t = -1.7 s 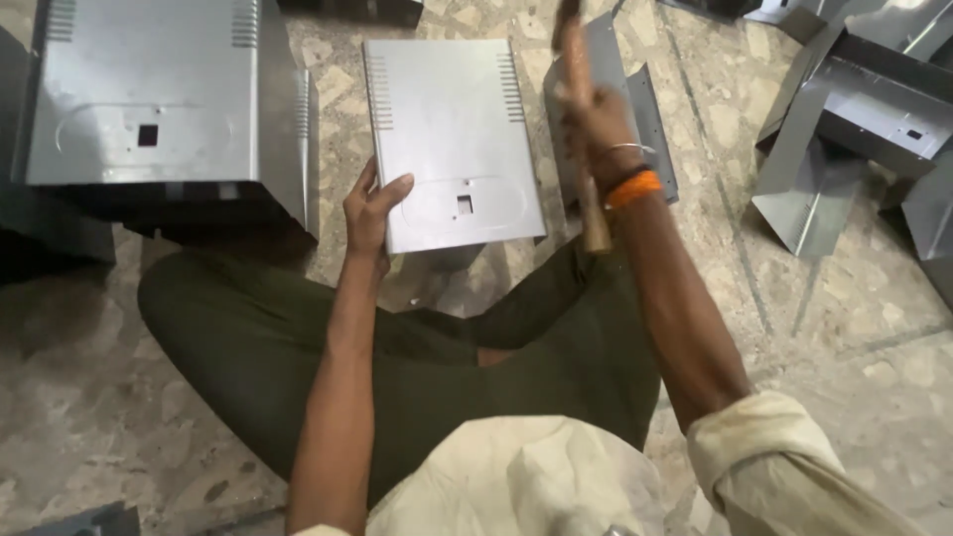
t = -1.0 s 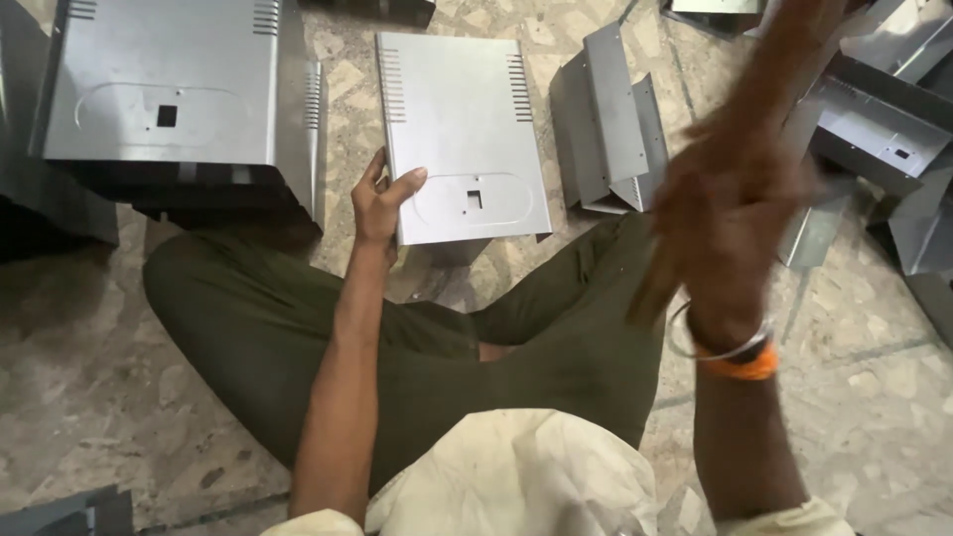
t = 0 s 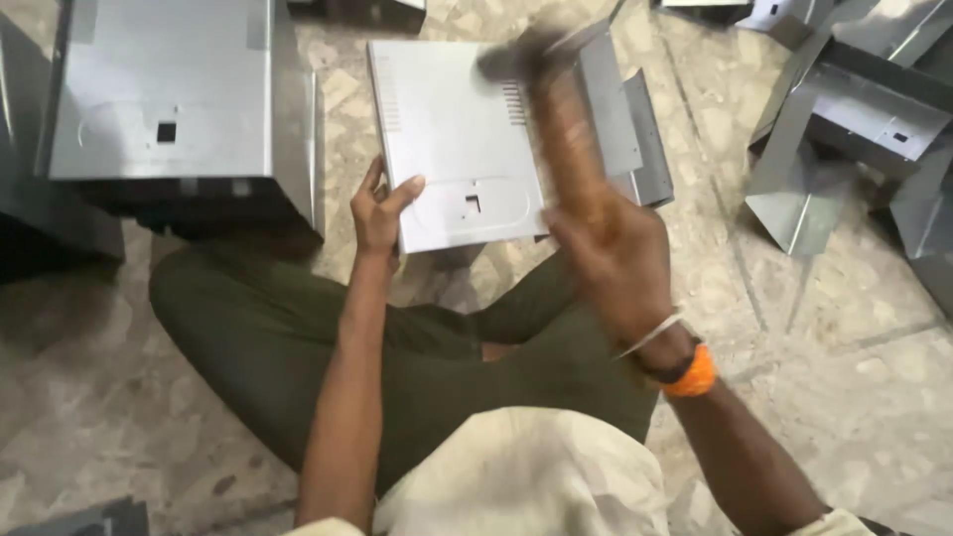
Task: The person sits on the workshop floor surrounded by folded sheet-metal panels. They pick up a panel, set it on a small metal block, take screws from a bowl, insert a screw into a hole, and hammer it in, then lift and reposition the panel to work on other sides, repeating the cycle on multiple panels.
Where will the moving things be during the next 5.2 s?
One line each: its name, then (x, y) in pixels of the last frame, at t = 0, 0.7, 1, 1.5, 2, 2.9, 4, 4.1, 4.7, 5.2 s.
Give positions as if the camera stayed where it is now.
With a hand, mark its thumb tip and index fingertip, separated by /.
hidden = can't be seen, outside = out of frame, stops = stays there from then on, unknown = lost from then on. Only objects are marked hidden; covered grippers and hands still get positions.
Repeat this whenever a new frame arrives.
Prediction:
wooden-handled hammer: (575, 161) (724, 119) (572, 196) (570, 180) (561, 199) stops
folded vented sheet-metal panel: (456, 143) (459, 151) (458, 153) (457, 155) (455, 135) (175, 82) (163, 88) stops
left hand: (419, 180)/(393, 151) (424, 188)/(396, 159) (424, 189)/(389, 164) (424, 191)/(392, 164) (413, 167)/(384, 136) (288, 128)/(246, 65) (372, 171)/(386, 141) (392, 200)/(395, 160) (422, 218)/(408, 198) (424, 219)/(413, 199)
right hand: (556, 218)/(564, 215) (636, 167)/(626, 180) (552, 223)/(562, 234) (582, 212)/(592, 184) (513, 168)/(524, 131) (423, 166)/(421, 147) (520, 205)/(515, 187) (513, 204)/(513, 181) (509, 204)/(508, 193) (510, 194)/(509, 195)

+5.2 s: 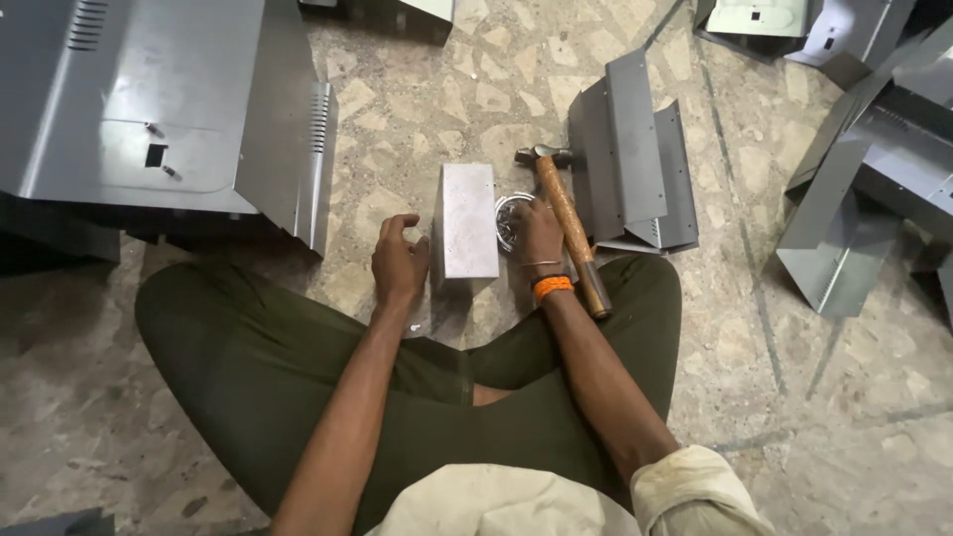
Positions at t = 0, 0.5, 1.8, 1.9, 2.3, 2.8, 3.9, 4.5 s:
folded vented sheet-metal panel: (619, 149) (619, 149) (619, 149) (619, 149) (619, 149) (619, 149) (641, 59) (611, 123)
left hand: (424, 239)/(414, 218) (422, 240)/(413, 219) (426, 241)/(418, 221) (426, 241)/(418, 221) (424, 240)/(416, 219) (423, 242)/(414, 222) (435, 91)/(388, 22) (526, 144)/(481, 57)
right hand: (517, 217)/(517, 218) (520, 194)/(525, 189) (484, 251)/(484, 237) (490, 248)/(485, 232) (466, 229)/(466, 220) (463, 224)/(463, 197) (767, 172)/(755, 128) (792, 113)/(792, 75)

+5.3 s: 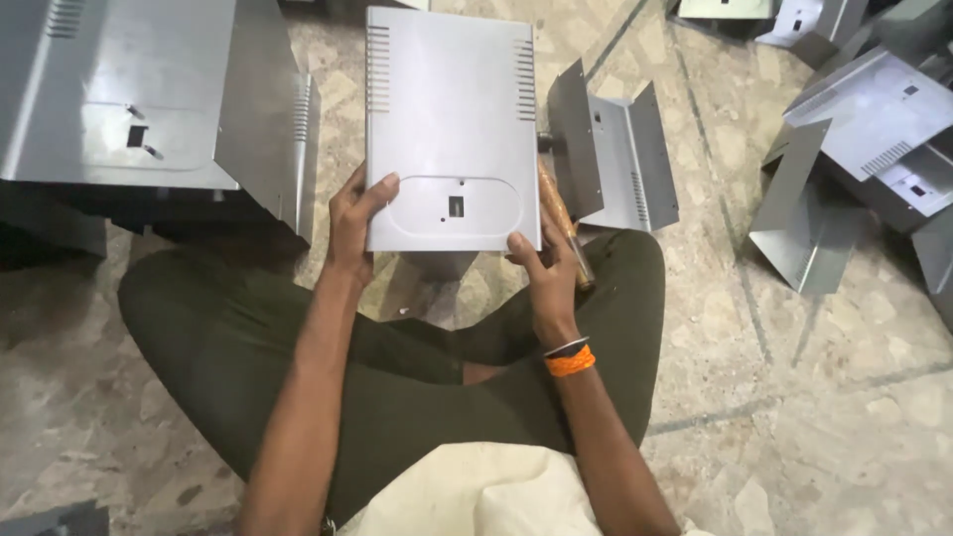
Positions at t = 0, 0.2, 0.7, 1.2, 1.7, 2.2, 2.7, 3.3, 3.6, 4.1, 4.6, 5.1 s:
folded vented sheet-metal panel: (453, 131) (450, 135) (444, 139) (445, 139) (444, 136) (445, 140) (442, 140) (439, 142) (438, 145) (443, 147) stops
left hand: (392, 183)/(389, 156) (390, 193)/(386, 158) (388, 192)/(384, 164) (392, 198)/(384, 165) (390, 195)/(385, 166) (391, 198)/(385, 169) (390, 198)/(383, 168) (388, 201)/(381, 171) (389, 201)/(379, 171) (392, 200)/(387, 174) stops
right hand: (513, 238)/(530, 205) (511, 242)/(527, 208) (509, 239)/(522, 207) (510, 240)/(524, 210) (513, 234)/(524, 205) (514, 237)/(525, 206) (514, 235)/(528, 203) (514, 236)/(523, 204) (516, 233)/(521, 204) (515, 238)/(527, 207) (515, 239)/(526, 208) (554, 207)/(548, 193)

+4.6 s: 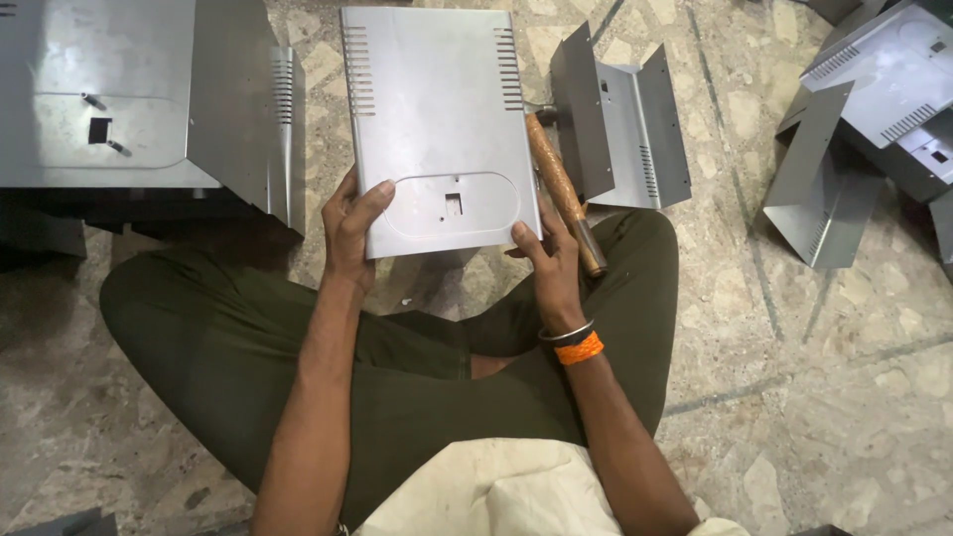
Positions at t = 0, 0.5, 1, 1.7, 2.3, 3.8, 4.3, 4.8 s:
wooden-handled hammer: (561, 188) (560, 179) (564, 138) (529, 226) (590, 189) (613, 171) (574, 204) (582, 174)
right hand: (519, 225)/(529, 190) (558, 187)/(552, 172) (556, 140)/(561, 138) (520, 284)/(536, 254) (569, 245)/(577, 217) (582, 219)/(585, 212) (553, 235)/(578, 235) (590, 202)/(606, 185)

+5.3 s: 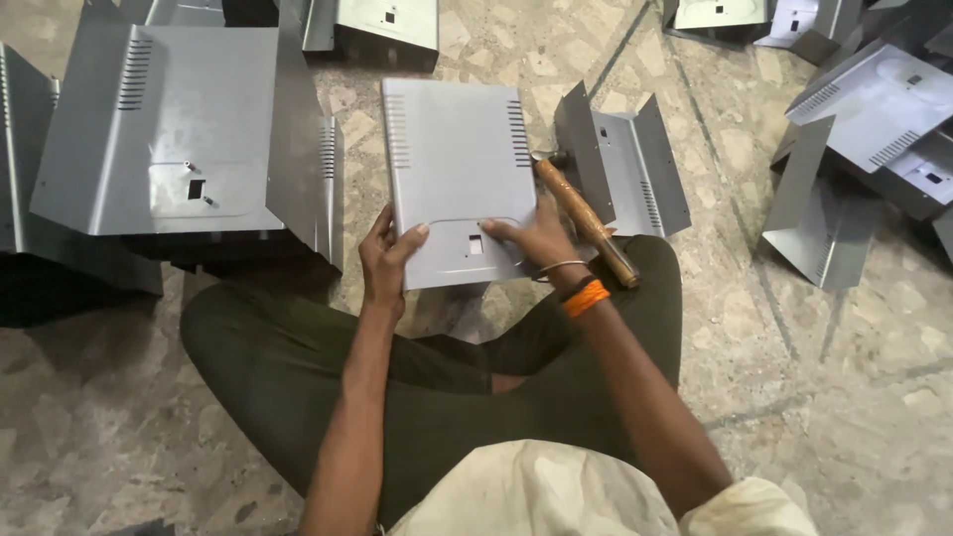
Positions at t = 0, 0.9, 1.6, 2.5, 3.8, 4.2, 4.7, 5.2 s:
folded vented sheet-metal panel: (462, 183) (377, 40) (145, 104) (170, 122) stops
left hand: (423, 234)/(404, 204) (391, 187)/(382, 166) (100, 183)/(104, 163) (424, 252)/(420, 243) (422, 244)/(420, 237) (428, 240)/(423, 233) stops
right hand: (486, 222)/(507, 195) (437, 127)/(476, 95) (523, 182)/(513, 189) (511, 236)/(509, 224) (512, 213)/(518, 212) (461, 267)/(464, 259) (456, 264)/(458, 256) (469, 230)/(470, 219)

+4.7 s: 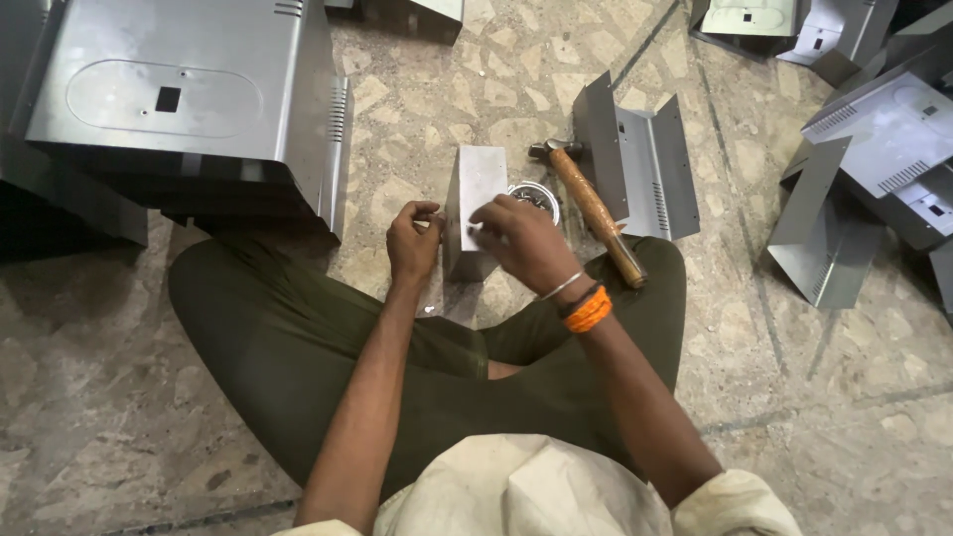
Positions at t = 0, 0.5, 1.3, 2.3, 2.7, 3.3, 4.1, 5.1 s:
folded vented sheet-metal panel: (637, 161) (637, 161) (637, 161) (562, 64) (539, 51) (493, 62) (499, 112) (487, 158)
left hand: (442, 215)/(437, 208) (446, 214)/(442, 206) (454, 209)/(449, 207) (518, 120)/(543, 13) (515, 116)/(446, 43) (412, 85)/(420, 81) (426, 136)/(439, 151) (425, 195)/(423, 173)
right hand: (474, 237)/(477, 228) (491, 204)/(494, 192) (510, 199)/(519, 176) (639, 109)/(624, 72) (658, 104)/(721, 70) (580, 155)/(588, 124) (573, 187)/(575, 158) (543, 244)/(562, 204)

